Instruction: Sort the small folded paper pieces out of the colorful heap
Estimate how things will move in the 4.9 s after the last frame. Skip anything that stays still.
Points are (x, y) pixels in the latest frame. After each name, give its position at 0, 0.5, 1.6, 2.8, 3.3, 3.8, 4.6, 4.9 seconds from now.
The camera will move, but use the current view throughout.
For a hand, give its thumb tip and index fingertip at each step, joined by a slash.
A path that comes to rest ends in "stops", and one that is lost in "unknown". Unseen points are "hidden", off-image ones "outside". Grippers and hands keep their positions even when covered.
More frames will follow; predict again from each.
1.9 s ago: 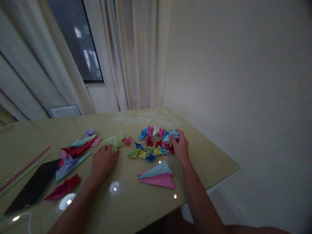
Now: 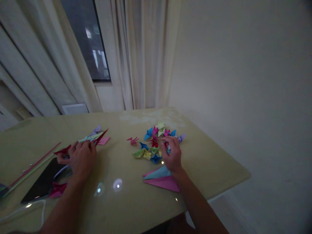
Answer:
red paper airplane: (99, 138) (130, 140) (168, 163) (159, 184) (165, 189) (164, 186) (163, 182) (162, 176)
light blue paper airplane: (104, 158) (117, 156) (135, 176) (144, 170) (156, 184) (152, 183) (166, 192) (165, 176)
light blue paper airplane: (158, 173) (158, 173) (158, 173) (162, 175) (166, 174) (169, 172) (165, 172) (164, 170)
pink paper airplane: (164, 183) (164, 183) (164, 183) (164, 183) (164, 183) (164, 183) (165, 166) (165, 166)
left hand: (92, 142)/(96, 145) (122, 149)/(125, 145) (137, 179)/(133, 175) (146, 164)/(143, 165) (154, 179)/(151, 178) (143, 168)/(147, 163) (155, 188)/(159, 183) (153, 175)/(155, 174)
right hand: (164, 142)/(160, 140) (145, 157)/(144, 151) (165, 158)/(164, 158) (164, 178)/(166, 175) (155, 174)/(156, 174) (159, 185)/(154, 179) (168, 196)/(171, 181) (168, 183)/(170, 173)

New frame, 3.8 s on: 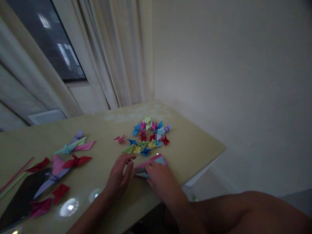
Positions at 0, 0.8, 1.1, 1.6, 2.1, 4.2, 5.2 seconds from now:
red paper airplane: (155, 174) (155, 171) (154, 166) (152, 158) (151, 166) (144, 176) (144, 176)
light blue paper airplane: (143, 175) (158, 179) (156, 165) (154, 163) (151, 168) (145, 179) (145, 179)
red paper crane: (77, 161) (77, 161) (77, 161) (77, 161) (77, 161) (156, 144) (145, 132)
lavender paper crane: (53, 179) (53, 179) (53, 179) (53, 179) (53, 179) (64, 170) (128, 155)
light blue paper airplane: (159, 161) (155, 162) (154, 160) hidden hidden (146, 170) (146, 170)
left hand: (133, 163)/(137, 158) (148, 178)/(151, 173) (145, 167)/(147, 166) (144, 169)/(149, 158) (145, 173)/(146, 164) (73, 175)/(70, 169) (126, 158)/(121, 144)
right hand: (150, 175)/(145, 170) (161, 182)/(162, 168) (160, 170)/(160, 161) (156, 166)/(158, 155) (149, 171)/(150, 164) (161, 144)/(159, 145) (131, 151)/(130, 147)

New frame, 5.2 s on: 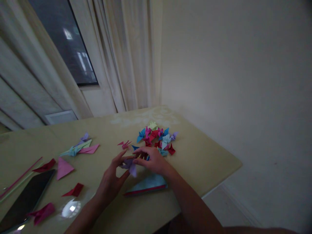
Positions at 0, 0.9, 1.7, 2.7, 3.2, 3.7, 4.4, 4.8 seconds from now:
lavender paper crane: (130, 166) (159, 140) (154, 141) (158, 139) stops
pink paper airplane: (64, 168) hidden hidden (119, 169) (125, 164) (140, 183) (136, 183) (136, 183)
small red folded paper: (74, 190) (74, 190) (74, 190) (74, 190) (74, 190) hidden hidden (149, 153)
left hand: (129, 166)/(124, 151) (85, 161)/(83, 159) unknown
right hand: (134, 160)/(133, 155) (160, 137)/(159, 136) (153, 141)/(151, 142) (134, 160)/(134, 155) (137, 160)/(139, 157) (149, 172)/(152, 173) (129, 173)/(128, 167) (151, 153)/(149, 152)

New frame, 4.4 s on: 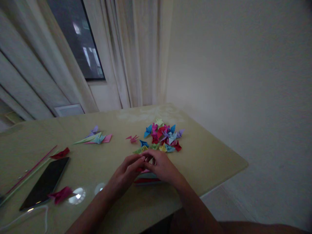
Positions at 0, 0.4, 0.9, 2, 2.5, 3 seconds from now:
small red folded paper: hidden (160, 147) (147, 142) stops
pink folded paper: (107, 139) (107, 139) (108, 139) (116, 144) (142, 148) (154, 156)
left hand: (138, 171)/(144, 160) (112, 145)/(106, 135) (105, 141)/(95, 135) (117, 142)/(115, 144) (141, 152)/(141, 149) (145, 155)/(143, 154)
right hand: (139, 164)/(138, 159) (159, 148)/(157, 146) (149, 140)/(147, 139) (149, 142)/(147, 142) (143, 146)/(143, 144) (153, 148)/(155, 148)

